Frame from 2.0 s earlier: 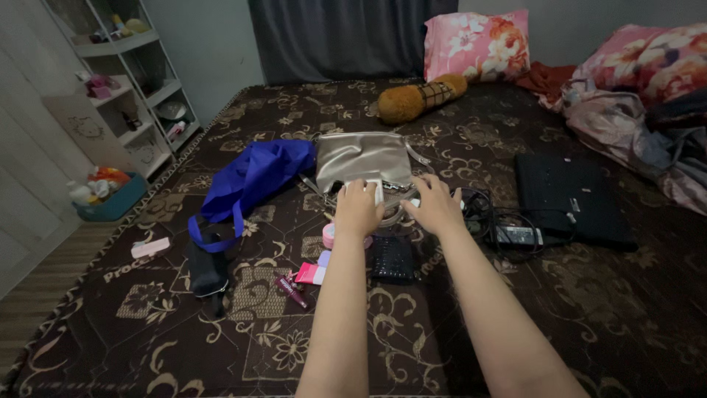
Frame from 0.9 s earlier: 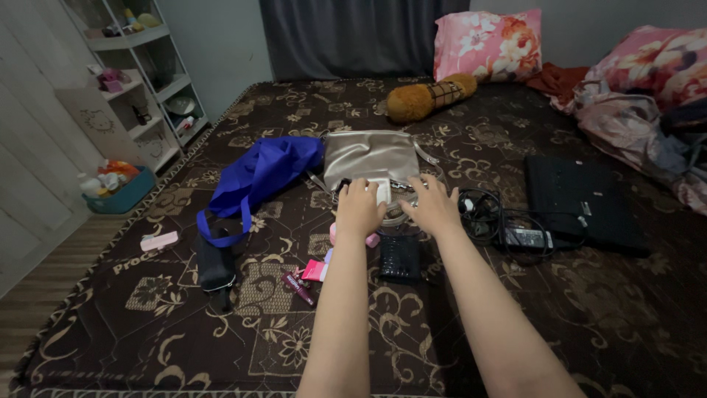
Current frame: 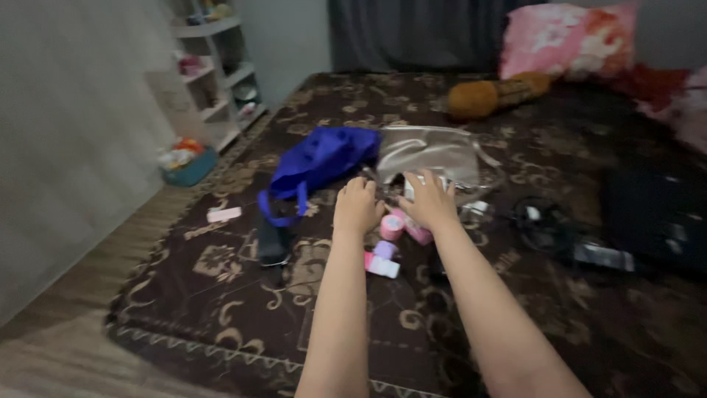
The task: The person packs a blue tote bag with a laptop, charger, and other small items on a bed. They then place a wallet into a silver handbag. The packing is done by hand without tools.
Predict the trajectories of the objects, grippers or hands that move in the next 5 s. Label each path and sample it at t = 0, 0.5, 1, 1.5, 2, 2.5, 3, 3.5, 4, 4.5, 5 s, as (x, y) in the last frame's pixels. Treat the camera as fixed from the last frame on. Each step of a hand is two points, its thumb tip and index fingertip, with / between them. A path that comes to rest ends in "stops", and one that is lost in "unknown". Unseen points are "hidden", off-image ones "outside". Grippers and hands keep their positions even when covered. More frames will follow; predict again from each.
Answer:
blue tote bag: (321, 158) (321, 158) (321, 158) (326, 157) (334, 162) (377, 200) (388, 199) (381, 212) (423, 194) (445, 182) (450, 194)
left hand: (382, 204)/(373, 187) (294, 211)/(283, 197) (306, 219)/(300, 212) (318, 205)/(311, 199) (410, 155)/(403, 164) (487, 142)/(480, 133) (411, 220)/(366, 202) (421, 204)/(408, 202) (421, 180)/(430, 166) (429, 158)/(443, 146) (390, 167)/(396, 157)
right hand: (399, 203)/(408, 174) (302, 214)/(306, 185) (319, 212)/(322, 188) (338, 213)/(339, 187) (364, 212)/(377, 174) (432, 188)/(430, 184) (456, 202)/(459, 200) (442, 229)/(451, 228) (485, 212)/(486, 206) (487, 203)/(543, 157) (539, 194)/(534, 182)

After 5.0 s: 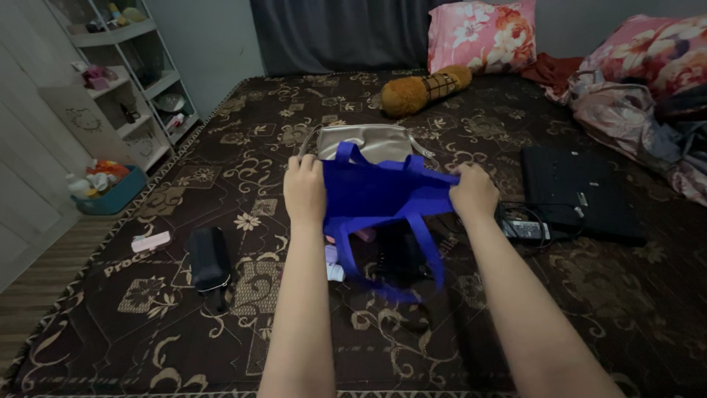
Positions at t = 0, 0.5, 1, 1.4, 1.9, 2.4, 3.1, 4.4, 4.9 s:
blue tote bag: (381, 193) (398, 214) (392, 216) (376, 216) (366, 220) stops
black ThinkPad laptop: (578, 193) (578, 193) (578, 193) (578, 193) (578, 193) (578, 193) (579, 192) (591, 205) (582, 174)
left hand: (315, 174)/(319, 164) (353, 190)/(361, 180) (387, 179)/(376, 163) (446, 176)/(439, 160) (569, 191)/(565, 172) (571, 208)/(562, 192) (541, 214)/(523, 213) (557, 232)/(524, 231) (537, 160)/(528, 181)
right hand: (460, 185)/(454, 174) (458, 191)/(460, 181) (446, 203)/(442, 190) (480, 192)/(490, 182) (616, 211)/(636, 203) (626, 226)/(646, 219) (610, 236)/(642, 235) (602, 220)/(601, 220) (593, 199)/(620, 186)

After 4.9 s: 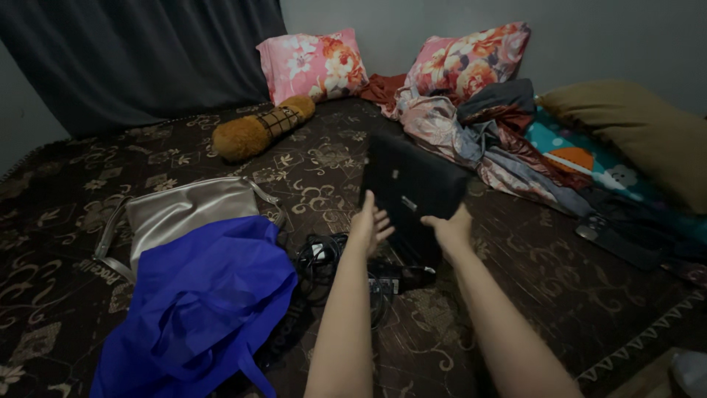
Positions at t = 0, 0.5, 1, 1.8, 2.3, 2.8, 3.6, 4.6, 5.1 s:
blue tote bag: (201, 306) (201, 306) (201, 306) (201, 306) (201, 306) (201, 306) (187, 331) (211, 304) (205, 236)
black ThinkPad laptop: (411, 196) (363, 229) (357, 238) (365, 238) (347, 234) (287, 261) (274, 282) (299, 311) (287, 346)
left hand: (370, 190)/(374, 208) (344, 213)/(353, 220) (325, 229)/(323, 251) (340, 247)/(330, 246) (317, 247)/(312, 244) (245, 282)/(249, 279) (202, 298)/(219, 309) (169, 283)/(171, 272) (145, 274)/(92, 239)
right hand: (424, 219)/(442, 201) (389, 262)/(358, 233) (416, 246)/(424, 230) (427, 250)/(437, 248) (399, 243)/(390, 239) (334, 282)/(328, 264) (330, 296)/(328, 275) (390, 317)/(381, 308) (387, 344)/(376, 337)

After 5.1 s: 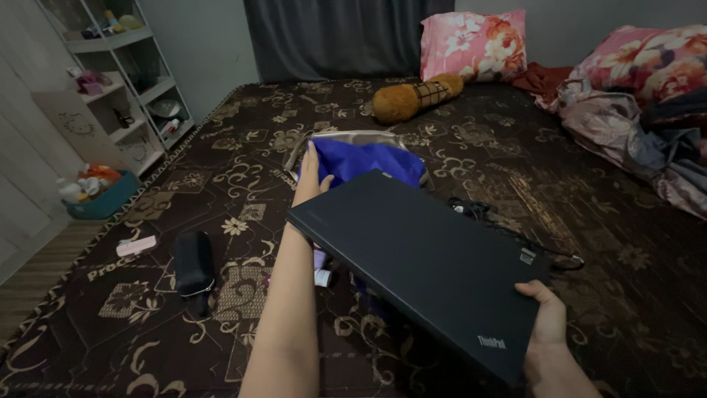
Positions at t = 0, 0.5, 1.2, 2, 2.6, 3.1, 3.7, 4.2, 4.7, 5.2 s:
blue tote bag: (365, 166) (368, 170) (347, 186) (353, 198) (357, 199) (359, 200) (360, 194) (347, 195) (346, 203) (356, 207)
black ThinkPad laptop: (425, 260) (416, 273) (428, 256) (470, 264) (460, 284) (437, 306) (421, 270) (410, 257) (417, 263) (401, 277)
left hand: (331, 177)/(311, 141) (339, 184)/(341, 174) (307, 190)/(316, 168) (330, 212)/(333, 213) (339, 185)/(337, 181) (350, 148)/(352, 144) (312, 208)/(307, 176) (351, 222)/(352, 221) (404, 232)/(429, 209) (474, 273)/(433, 266)
right hand: (518, 283)/(503, 279) (516, 297)/(496, 292) (499, 279)/(491, 270) (560, 293)/(553, 287) (551, 304)/(538, 299) (519, 318)/(498, 315) (482, 280)/(472, 267) (456, 260)/(448, 245) (446, 253)/(439, 236) (481, 246)/(441, 232)

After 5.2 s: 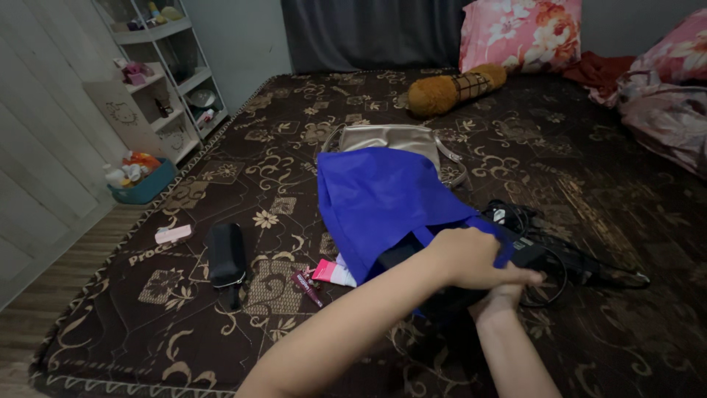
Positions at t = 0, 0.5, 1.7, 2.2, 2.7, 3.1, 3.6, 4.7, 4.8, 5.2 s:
blue tote bag: (392, 207) (429, 241) (424, 219) (426, 227) (420, 223) (416, 224) (416, 225) (295, 185) (295, 191) (295, 203)
black ThinkPad laptop: (436, 282) (466, 275) (411, 258) (434, 282) (434, 279) (434, 277) (434, 275) (303, 230) (302, 234) (298, 252)
left hand: (523, 285)/(474, 274) (612, 363)/(610, 338) (342, 248)/(344, 245) (366, 289)/(362, 263) (374, 240)/(356, 244) (364, 229)/(372, 253) (388, 240)/(371, 248) (261, 203)/(249, 211) (264, 210)/(249, 220) (261, 223)/(249, 227)
right hand: (527, 255)/(482, 236) (512, 282)/(474, 260) (447, 222)/(431, 214) (464, 272)/(469, 283) (484, 231)/(492, 227) (459, 237)/(486, 246) (460, 235)/(476, 255) (342, 195)/(353, 214) (341, 200)/(351, 215) (320, 220)/(336, 228)

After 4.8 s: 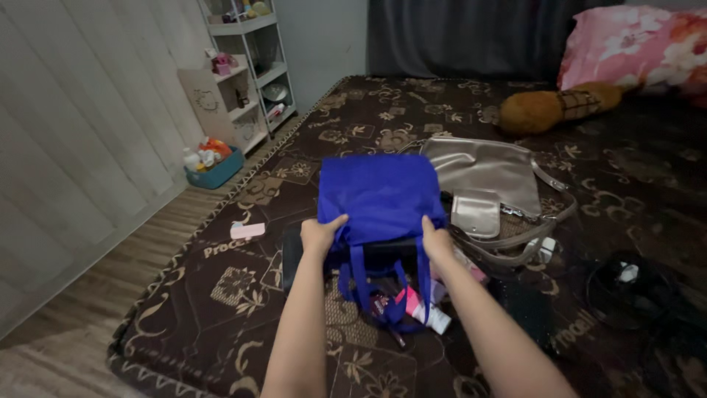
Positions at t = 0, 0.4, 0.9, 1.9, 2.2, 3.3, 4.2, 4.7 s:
blue tote bag: (379, 202) (375, 213) (374, 222) stops
black ThinkPad laptop: (381, 250) (372, 267) stops
black laptop charger with cable: (646, 304) (646, 304) (646, 304) (646, 304) (639, 314) (639, 309) (590, 311) (590, 269)
left hand: (346, 218)/(328, 226) (338, 230)/(323, 232) (364, 219)/(347, 202) (666, 293)/(654, 269) (665, 311)/(658, 289) outside/(705, 331) (618, 271)/(575, 262) (546, 242)/(520, 258)
right hand: (425, 217)/(431, 234) (399, 236)/(412, 246) (418, 241)/(439, 222) (699, 312)/outside (681, 344)/outside outside (642, 306)/(635, 304) (664, 287)/(664, 276)

